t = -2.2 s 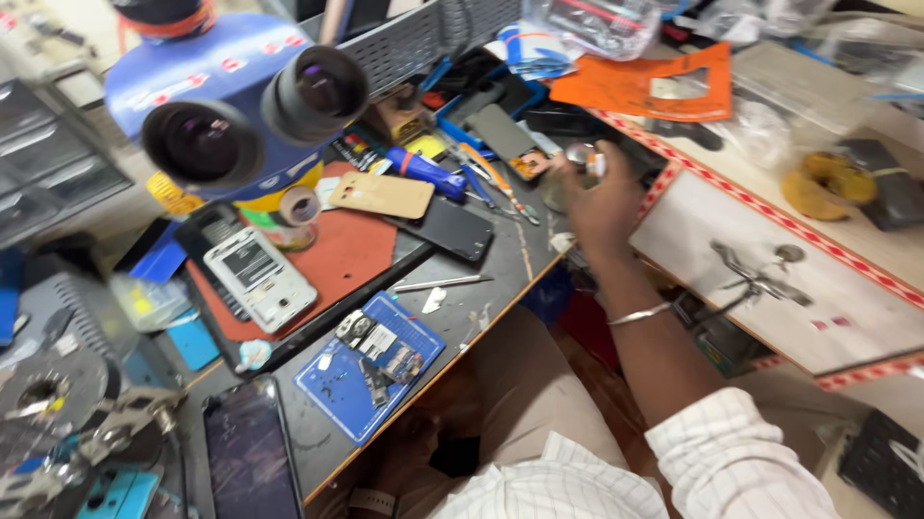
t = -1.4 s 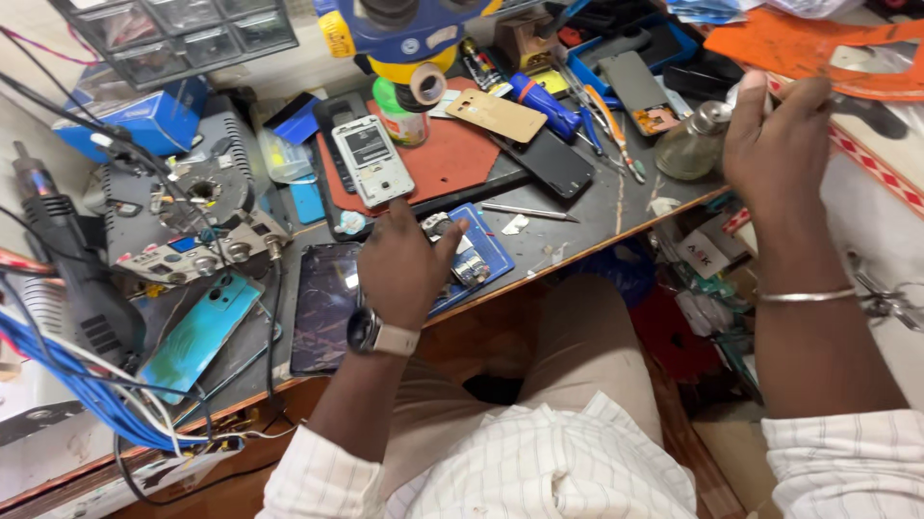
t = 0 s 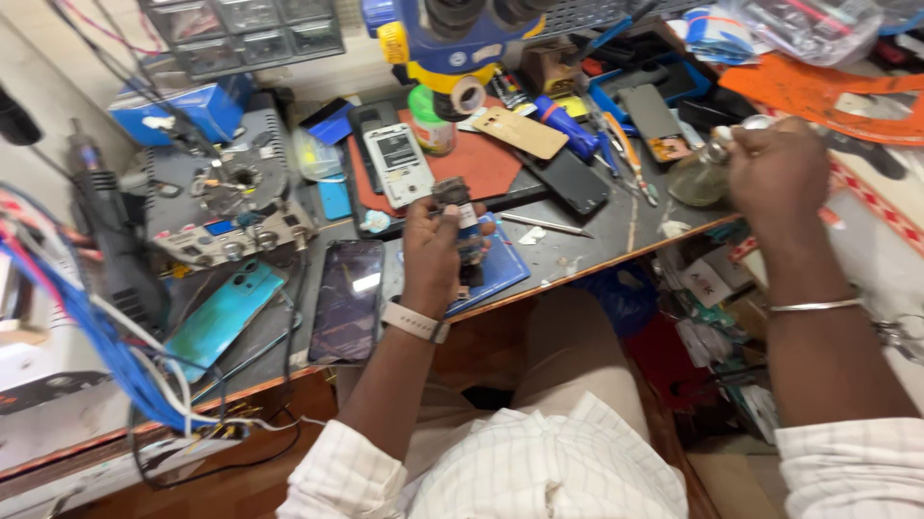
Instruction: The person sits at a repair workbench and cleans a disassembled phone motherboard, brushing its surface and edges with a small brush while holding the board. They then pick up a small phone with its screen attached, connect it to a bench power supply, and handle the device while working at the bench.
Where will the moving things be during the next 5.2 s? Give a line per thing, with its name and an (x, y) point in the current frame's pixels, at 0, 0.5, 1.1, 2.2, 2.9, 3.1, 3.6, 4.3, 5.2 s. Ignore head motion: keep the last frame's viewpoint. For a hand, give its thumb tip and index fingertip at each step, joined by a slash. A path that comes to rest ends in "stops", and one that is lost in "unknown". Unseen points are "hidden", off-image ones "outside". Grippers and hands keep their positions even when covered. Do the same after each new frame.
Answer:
blue phone motherboard: (461, 223) (461, 215) (462, 210) stops
orange and white toothbrush: hidden (731, 139) (729, 135) (532, 216) (521, 217) (519, 217) (532, 199) (516, 214) (524, 213)
left hand: (454, 203)/(451, 196) (458, 195)/(460, 180) (433, 190)/(464, 182) (427, 190)/(470, 198) (424, 189)/(464, 181) (427, 190)/(466, 181) (420, 188)/(460, 173) (417, 189)/(459, 171) (423, 191)/(467, 177)
right hand: (728, 145)/(728, 135) (736, 149)/(743, 136) (738, 144)/(745, 135) (507, 233)/(486, 234) stops

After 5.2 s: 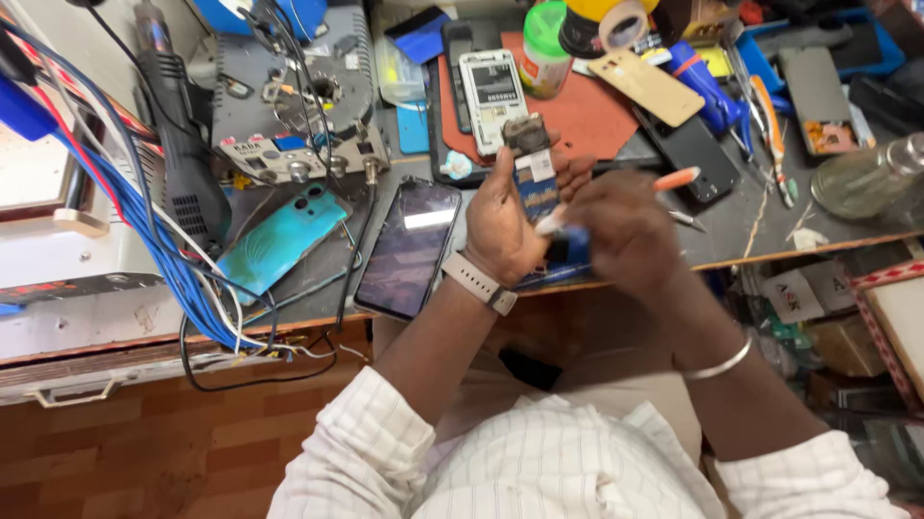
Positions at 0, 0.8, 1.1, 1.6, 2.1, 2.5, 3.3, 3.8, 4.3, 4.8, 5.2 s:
orange and white toothbrush: (618, 200) (611, 205) (625, 194) (605, 205) (625, 195) (613, 202) (712, 196) (669, 202) (666, 205) (627, 207) (612, 207)
right hand: (588, 222)/(563, 218) (593, 222)/(566, 217) (589, 219)/(563, 213) (582, 218)/(557, 218) (597, 218)/(566, 217) (589, 220)/(567, 221) (665, 181)/(650, 173) (626, 196)/(620, 182) (625, 201)/(614, 183) (593, 225)/(576, 220) (591, 219)/(568, 218)

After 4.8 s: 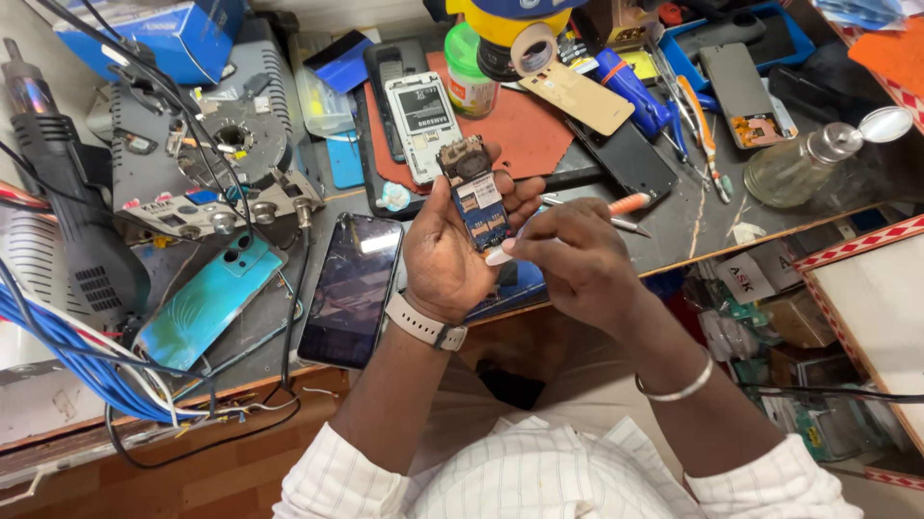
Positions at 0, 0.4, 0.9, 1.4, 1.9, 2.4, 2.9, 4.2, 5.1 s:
orange and white toothbrush: (569, 228) (552, 229) (575, 219) (571, 223) (564, 226) (649, 200) (609, 213) (610, 196) (610, 196)
silver precision knife: (612, 221) (612, 221) (612, 221) (612, 221) (612, 221) (612, 221) (612, 221) (644, 198) (569, 207)
left hand: (432, 177)/(490, 147) (433, 174)/(487, 149) (440, 178)/(495, 154) (437, 179)/(492, 151) (439, 179)/(497, 156) (439, 174)/(492, 145) (439, 178)/(496, 148) (441, 174)/(487, 147) (451, 172)/(501, 153)
right hand: (539, 247)/(518, 245) (537, 239)/(512, 243) (541, 243)/(517, 245) (543, 241)/(520, 242) (539, 244)/(513, 243) (610, 198)/(599, 185) (570, 222)/(561, 215) (622, 234)/(626, 225) (545, 227)/(549, 226)

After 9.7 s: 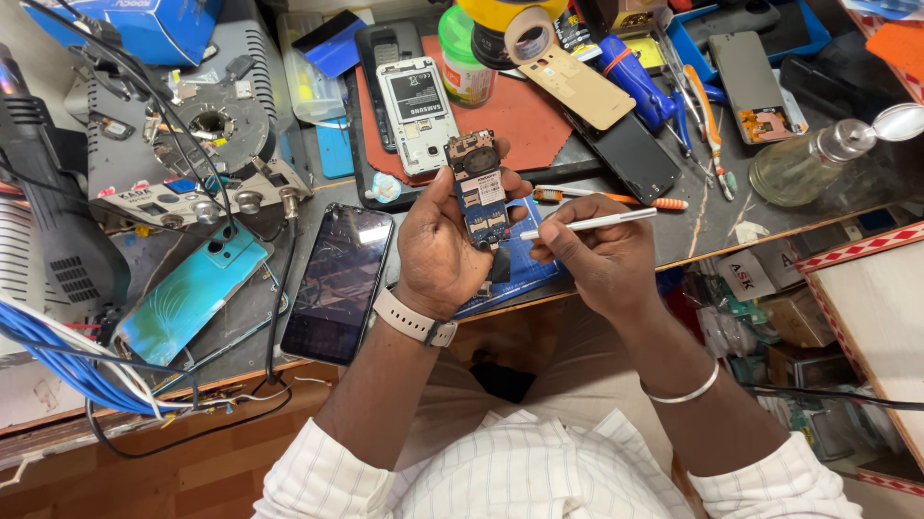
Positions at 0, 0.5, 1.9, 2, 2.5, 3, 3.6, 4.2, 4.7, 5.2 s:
blue phone motherboard: (479, 189) (482, 188) (489, 192) (485, 189) (489, 194) (490, 194) (484, 191) (482, 190) (500, 201) (503, 196)
silver precision knife: (585, 225) (575, 223) (574, 215) (575, 223) (575, 217) (573, 211) (582, 217) (600, 227) (593, 243) (583, 247)
left hand: (440, 166)/(496, 146) (443, 168)/(499, 148) (451, 172)/(501, 151) (448, 169)/(499, 148) (453, 173)/(507, 153) (451, 171)/(507, 152) (446, 168)/(500, 149) (443, 167)/(498, 147) (471, 175)/(516, 174) (475, 171)/(514, 176)
right hand: (552, 228)/(552, 226) (536, 231)/(542, 227) (535, 228)/(541, 225) (536, 232)/(540, 226) (537, 227)/(543, 228) (533, 224)/(541, 222) (546, 225)/(552, 222) (562, 228)/(567, 224) (553, 253)/(555, 241) (542, 252)/(548, 237)

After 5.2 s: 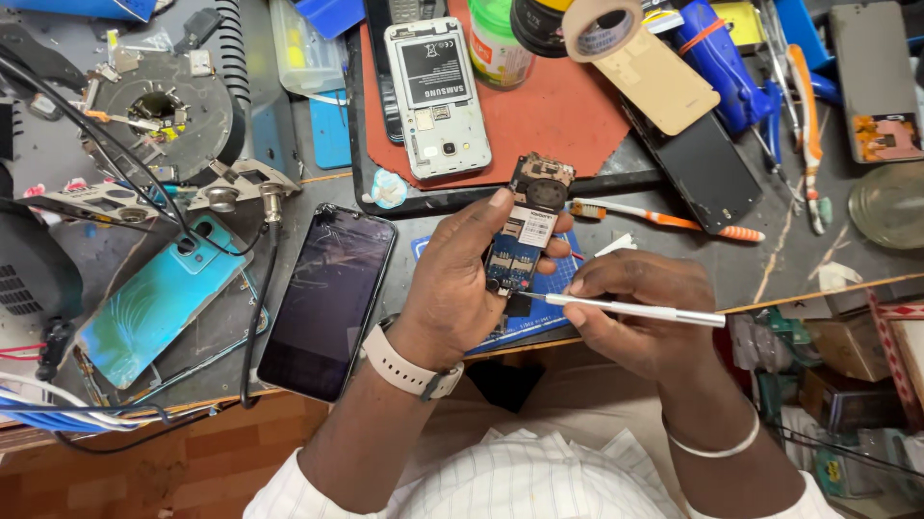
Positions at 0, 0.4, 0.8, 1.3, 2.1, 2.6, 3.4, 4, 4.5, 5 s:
silver precision knife: (624, 307) (606, 317) (598, 337) (597, 332) (595, 332) (593, 334) (592, 334) (592, 331) stops
right hand: (570, 304)/(580, 287) (554, 310)/(565, 297) (544, 321)/(562, 308) stops

